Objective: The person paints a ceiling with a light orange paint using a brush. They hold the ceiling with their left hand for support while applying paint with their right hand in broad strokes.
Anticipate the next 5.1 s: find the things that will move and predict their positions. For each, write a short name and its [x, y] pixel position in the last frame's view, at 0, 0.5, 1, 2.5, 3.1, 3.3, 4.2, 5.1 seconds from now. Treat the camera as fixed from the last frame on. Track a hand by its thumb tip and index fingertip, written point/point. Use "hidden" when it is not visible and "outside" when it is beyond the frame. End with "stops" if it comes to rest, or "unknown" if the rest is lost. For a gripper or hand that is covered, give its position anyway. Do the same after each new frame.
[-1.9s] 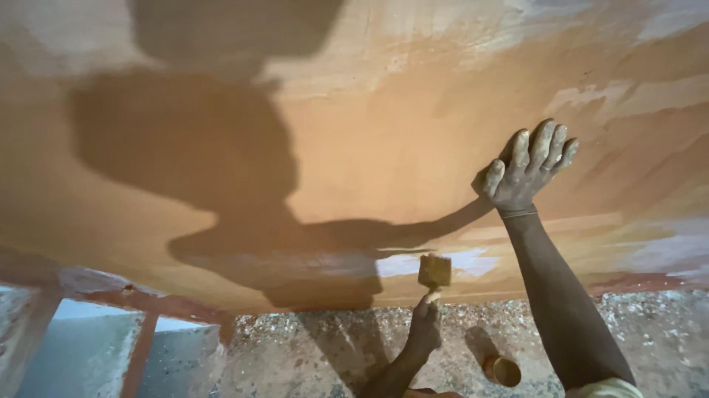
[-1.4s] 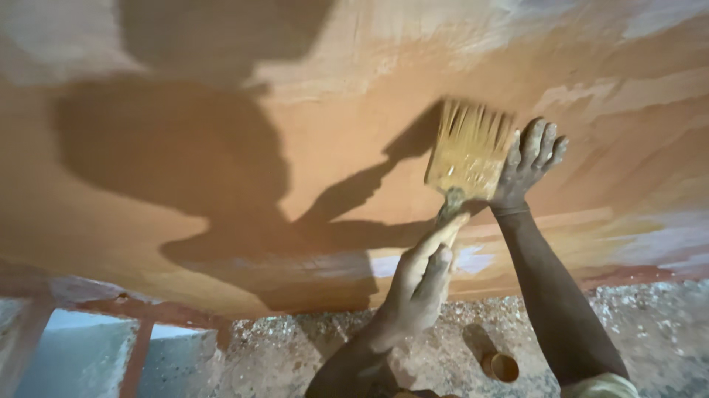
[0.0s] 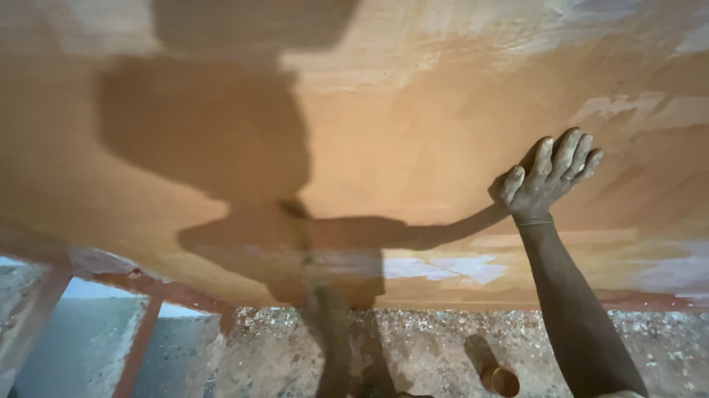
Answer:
wide paintbrush: [305, 250] [373, 229] [388, 224] [319, 189] [407, 152] [522, 182] [386, 151] [431, 276]
left hand: [320, 283]/[300, 266] [377, 269]/[371, 241] [400, 274]/[396, 255] [327, 245]/[332, 240] [422, 238]/[395, 193] [460, 243]/[481, 204] [405, 228]/[392, 193] [423, 309]/[426, 279]
right hand: [521, 166]/[552, 135] [521, 167]/[553, 134] [521, 167]/[551, 136] [521, 168]/[553, 135] [522, 170]/[552, 140] [506, 168]/[556, 140] [522, 166]/[553, 135] [521, 167]/[553, 135]

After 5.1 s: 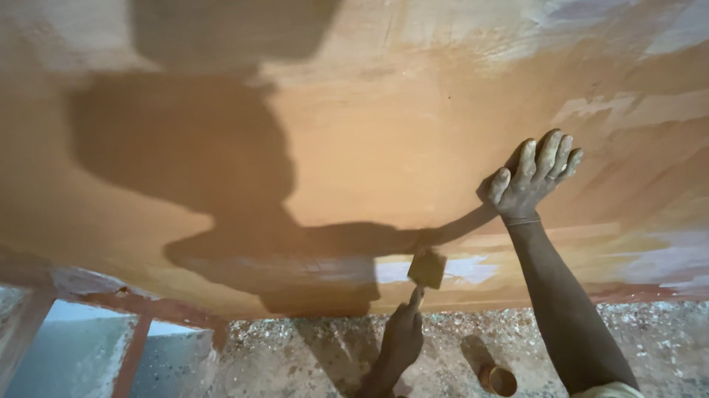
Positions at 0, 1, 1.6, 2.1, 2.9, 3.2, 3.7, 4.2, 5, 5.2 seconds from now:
wide paintbrush: [424, 280] [395, 282] [386, 246] [361, 243] [355, 284] [326, 227] [330, 303] [270, 256] [437, 270] [335, 270]
left hand: [418, 312]/[420, 282] [399, 306]/[396, 281] [385, 288]/[384, 261] [358, 306]/[353, 286] [357, 308]/[349, 288] [321, 301]/[316, 269] [328, 319]/[321, 303] [289, 313]/[273, 290] [420, 311]/[426, 296] [342, 297]/[342, 291]

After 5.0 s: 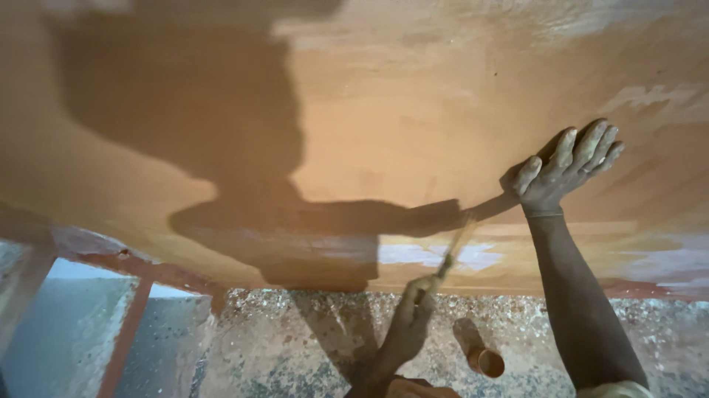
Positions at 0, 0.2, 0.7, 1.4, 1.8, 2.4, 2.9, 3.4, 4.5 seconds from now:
wide paintbrush: [450, 256] [344, 248] [374, 245] [264, 260] [433, 257] [296, 261] [425, 261] [304, 246] [351, 240]
left hand: [430, 296]/[435, 281] [350, 276]/[350, 269] [379, 280]/[365, 266] [293, 284]/[291, 271] [429, 292]/[430, 278] [309, 280]/[301, 268] [424, 288]/[418, 272] [320, 281]/[311, 272] [382, 284]/[378, 264]

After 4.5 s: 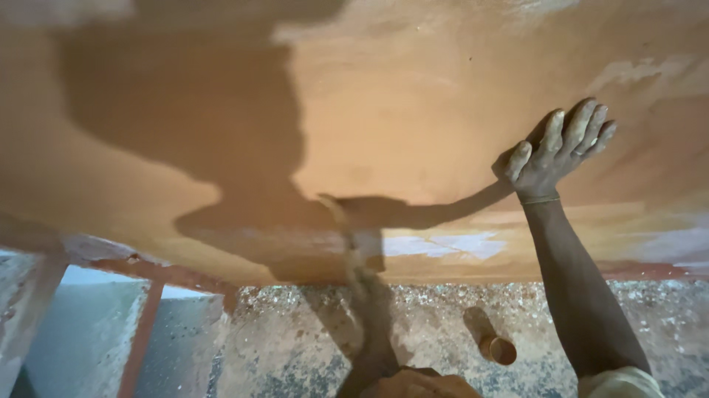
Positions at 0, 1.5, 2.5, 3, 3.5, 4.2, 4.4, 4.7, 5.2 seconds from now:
wide paintbrush: [347, 235] [372, 219] [320, 222] [402, 230] [278, 247] [413, 239] [394, 241] [411, 242] [468, 228]
left hand: [379, 278]/[375, 258] [363, 267]/[362, 267] [332, 272]/[324, 259] [407, 273]/[405, 253] [300, 284]/[290, 272] [402, 289]/[400, 269] [393, 295]/[387, 272] [423, 308]/[410, 281] [492, 301]/[465, 268]
right hand: [529, 142]/[564, 107] [529, 141]/[565, 106] [527, 142]/[562, 107] [530, 141]/[566, 105] [529, 142]/[564, 108] [527, 143]/[564, 108] [528, 140]/[564, 105] [470, 251]/[472, 221] [473, 268]/[468, 240]

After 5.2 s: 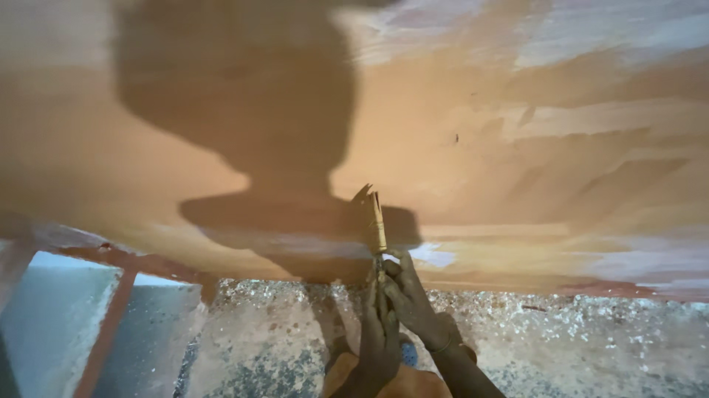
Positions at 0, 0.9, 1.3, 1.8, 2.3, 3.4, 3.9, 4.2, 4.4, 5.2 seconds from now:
wide paintbrush: [381, 241] [344, 249] [544, 237] [381, 228] [507, 227] [359, 267] [549, 265] [394, 259] [384, 272] [351, 280]
left hand: [392, 311]/[376, 279] [296, 239]/[281, 206] [294, 231]/[279, 200] [295, 226]/[280, 199] [304, 226]/[289, 195] [312, 230]/[298, 200] [317, 231]/[306, 202] [318, 233]/[304, 202] [312, 233]/[300, 205] [291, 231]/[275, 205]
right hand: [381, 279]/[381, 252] [374, 278]/[369, 263] [525, 265]/[530, 253] [396, 253]/[385, 248] [490, 243]/[485, 247] [369, 293]/[364, 280] [533, 283]/[539, 273] [391, 278]/[395, 271] [388, 292]/[391, 285] [358, 306]/[362, 283]

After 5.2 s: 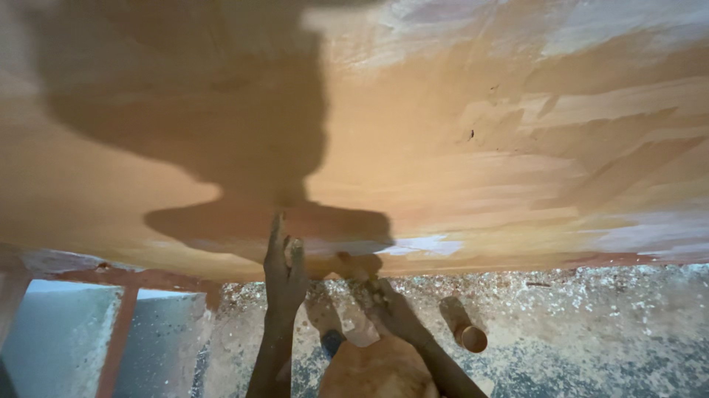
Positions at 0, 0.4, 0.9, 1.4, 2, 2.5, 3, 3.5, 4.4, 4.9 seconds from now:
wide paintbrush: [360, 279] [583, 252] [374, 270] [657, 222] [483, 190] [510, 187] [544, 176] [512, 163] [565, 164] [389, 246]
left hand: [298, 240]/[278, 213] [289, 238]/[271, 212] [310, 232]/[290, 202] [302, 235]/[282, 206] [294, 235]/[272, 205] [288, 235]/[267, 208] [289, 235]/[268, 207] [290, 238]/[273, 210] [299, 242]/[280, 215] [291, 244]/[271, 215]
right hand: [370, 305]/[372, 281] [556, 279]/[564, 269] [400, 296]/[397, 282] [600, 253]/[638, 236] [503, 229]/[480, 224] [482, 236]/[503, 198] [548, 242]/[542, 219] [479, 223]/[499, 188] [528, 216]/[538, 181] [406, 269]/[402, 258]

